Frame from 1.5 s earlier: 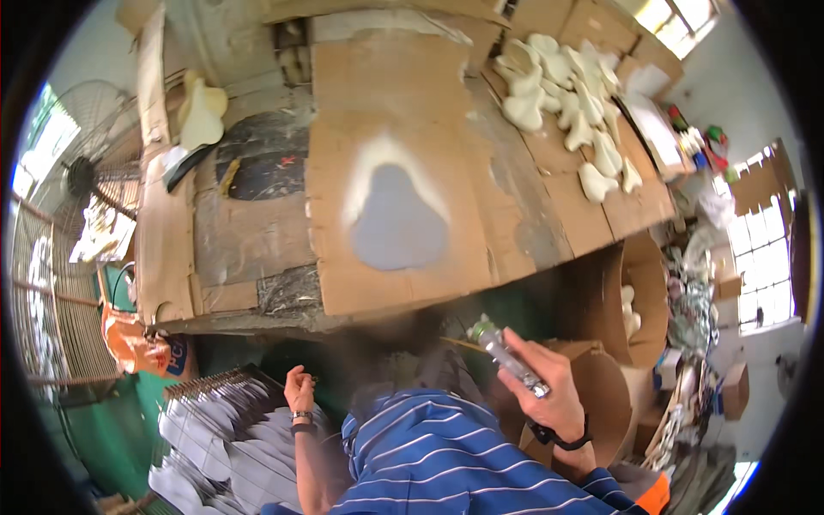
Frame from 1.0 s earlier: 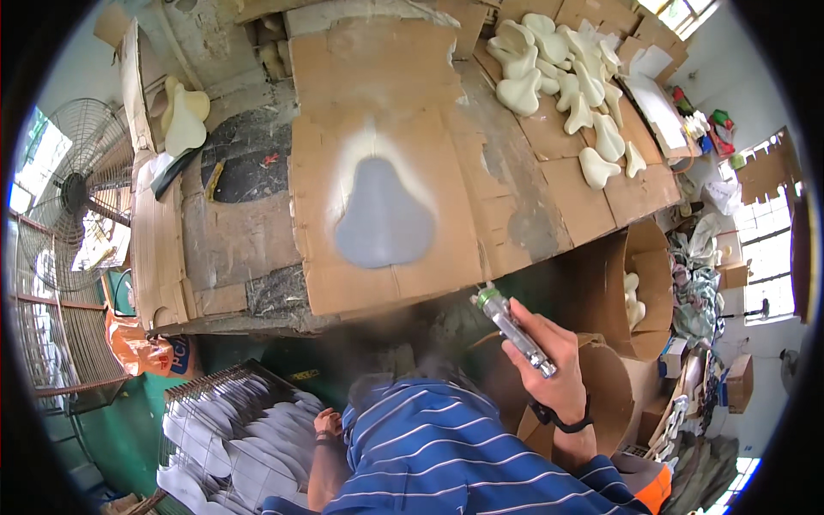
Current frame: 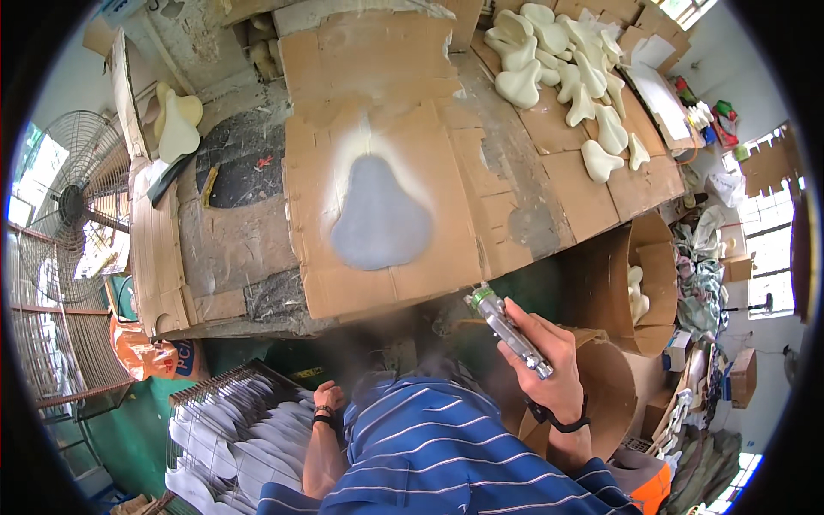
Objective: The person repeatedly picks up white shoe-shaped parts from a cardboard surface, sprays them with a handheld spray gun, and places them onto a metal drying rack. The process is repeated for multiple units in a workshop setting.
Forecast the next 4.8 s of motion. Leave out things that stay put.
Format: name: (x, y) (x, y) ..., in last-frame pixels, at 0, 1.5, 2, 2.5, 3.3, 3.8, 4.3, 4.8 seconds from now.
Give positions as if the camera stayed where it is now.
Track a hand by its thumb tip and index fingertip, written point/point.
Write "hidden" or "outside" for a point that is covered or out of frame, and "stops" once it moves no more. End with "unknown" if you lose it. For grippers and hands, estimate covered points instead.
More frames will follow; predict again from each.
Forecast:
metal spray gun with green nozzle: (510, 331) (553, 347) (520, 378) (515, 372) (449, 361) (361, 392) (342, 409) (360, 381)
gray saddle-shaped fabric piece: (379, 219) (379, 219) (379, 219) (383, 217) (245, 291) outside outside outside
left hand: (336, 386)/(334, 379) (336, 368)/(333, 361) (337, 285)/(333, 282) (351, 250)/(343, 239) (224, 344)/(194, 307) outside outside (361, 511)/outside
right hand: (506, 348)/(509, 304) (541, 368)/(548, 330) (517, 388)/(523, 351) (509, 385)/(517, 350) (445, 368)/(430, 340) (375, 398)/(345, 390) (361, 415)/(327, 410) (375, 385)/(344, 376)

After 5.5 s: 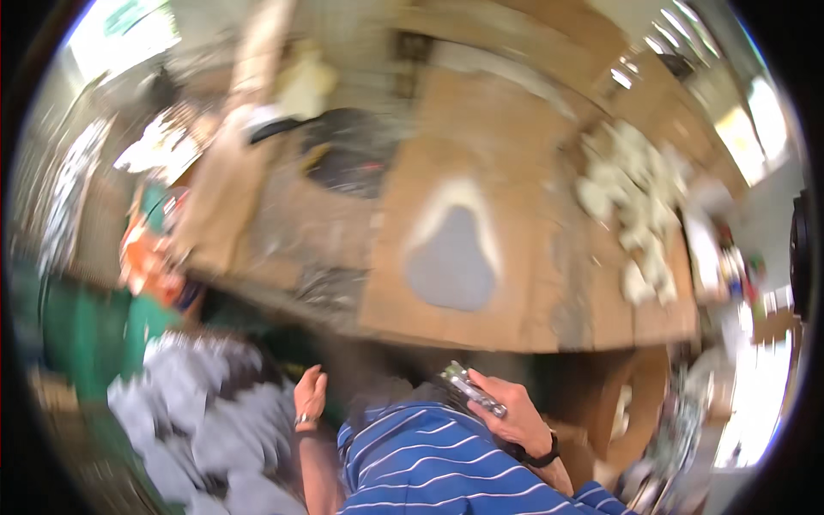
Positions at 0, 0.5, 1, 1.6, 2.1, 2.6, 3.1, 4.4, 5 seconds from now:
metal spray gun with green nozzle: (474, 391) (564, 406) (566, 402) (560, 387) (577, 388) (573, 399) (577, 391) (575, 422) (544, 420)
gray saddle-shaped fabric piece: (452, 264) (452, 264) (452, 264) (452, 264) (452, 264) (452, 264) (452, 264) (472, 264) (504, 219)
left hand: (322, 377)/(317, 368) (333, 382)/(333, 380) (343, 393)/(341, 391) (345, 382)/(346, 380) (347, 387)/(350, 386) (347, 376)/(346, 374) (347, 382)/(348, 382) (421, 284)/(419, 274) (474, 216)/(474, 210)
right hand: (473, 407)/(473, 372) (559, 419)/(570, 386) (563, 412)/(573, 377) (554, 404)/(568, 366) (571, 398)/(584, 367) (571, 413)/(582, 373) (570, 409)/(584, 372) (566, 430)/(583, 403) (536, 428)/(549, 402)

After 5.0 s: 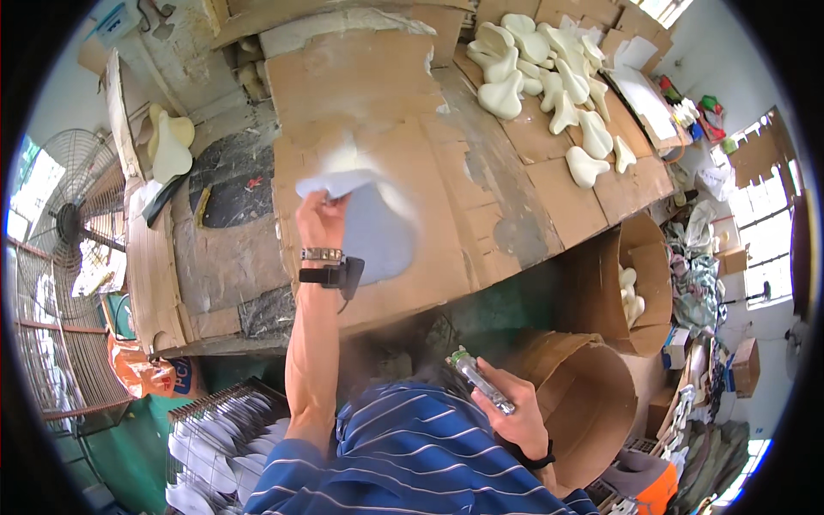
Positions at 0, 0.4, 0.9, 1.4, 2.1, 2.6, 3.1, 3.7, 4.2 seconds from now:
metal spray gun with green nozzle: (482, 382) (446, 378) (363, 401) (345, 404) (411, 393) (475, 366) (480, 352) (455, 360) (489, 343)
gray saddle-shaped fabric piece: (337, 184) (122, 389) outside outside (254, 489) stops
left hand: (318, 194)/(317, 189) (184, 366)/(161, 329) outside (301, 501)/(299, 490) (327, 403)/(329, 413) (311, 386)/(311, 389) (320, 386)/(321, 384) (320, 383)/(319, 381) (327, 390)/(328, 387)
right hand: (476, 394)/(480, 361) (441, 390)/(429, 361) (376, 410)/(344, 397) (356, 412)/(331, 400) (417, 408)/(395, 373) (474, 379)/(470, 337) (482, 367)/(474, 325) (470, 382)/(451, 331) (483, 355)/(484, 316)

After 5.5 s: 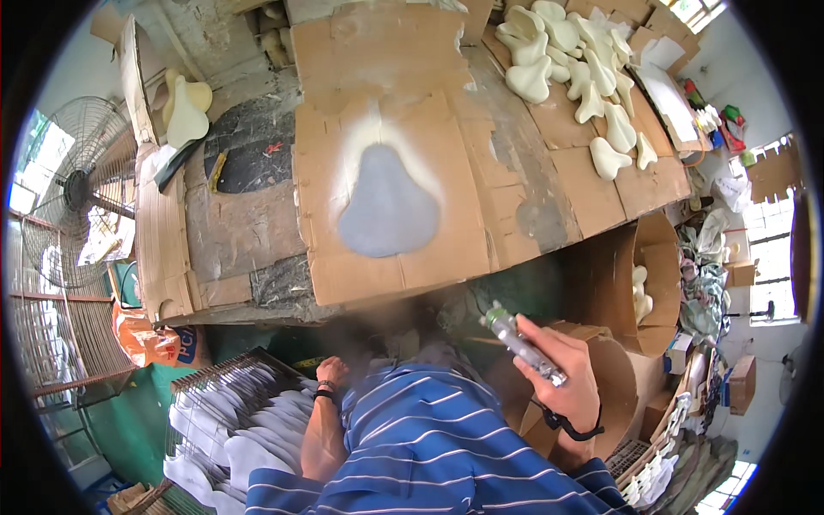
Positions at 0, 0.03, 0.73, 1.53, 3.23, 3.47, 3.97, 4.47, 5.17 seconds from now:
metal spray gun with green nozzle: (523, 345) (522, 348) (524, 364) (531, 373) (537, 267) (500, 263) (384, 308) (332, 331) (311, 346)
gray saddle-shaped fabric piece: (386, 207) (386, 207) (386, 207) (390, 207) (378, 167) (207, 269) (119, 426) (186, 451) (116, 451)
left hand: (333, 356)/(337, 359) (333, 355)/(337, 358) (340, 355)/(341, 353) (355, 247)/(344, 238) (330, 206)/(326, 186) (247, 306)/(223, 269) (152, 424)/(141, 406) (212, 472)/(204, 463) (127, 456)/(130, 458)
right hand: (523, 358)/(523, 314) (523, 361)/(520, 319) (518, 378)/(524, 340) (520, 387)/(531, 349) (527, 279)/(528, 245) (494, 280)/(489, 269) (395, 321)/(365, 295) (346, 343)/(315, 322) (325, 357)/(299, 341)

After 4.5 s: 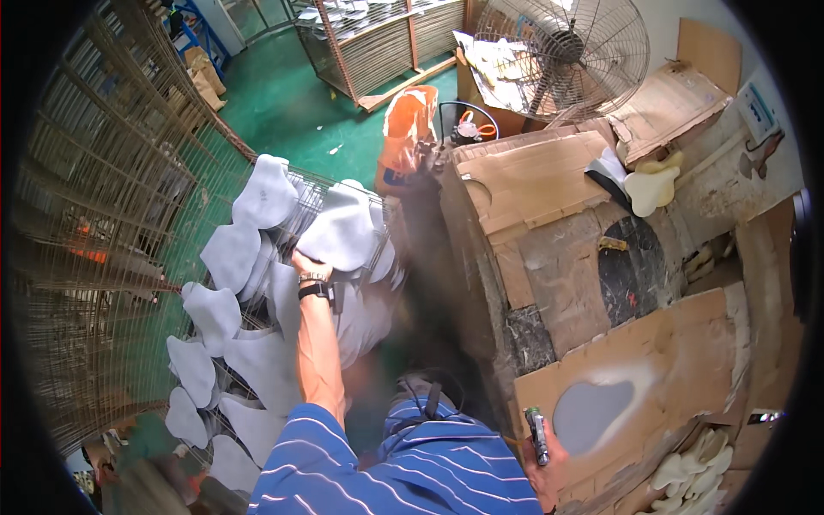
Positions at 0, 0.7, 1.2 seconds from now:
metal spray gun with green nozzle: (537, 435) (527, 425) (520, 420)
gray saddle-shaped fabric piece: (339, 232) (341, 156) (330, 214)
left hand: (297, 238)/(305, 226) (308, 136)/(305, 140) (288, 229)/(301, 219)
right hand: (527, 446)/(542, 420) (519, 437)/(528, 412) (511, 431)/(527, 406)

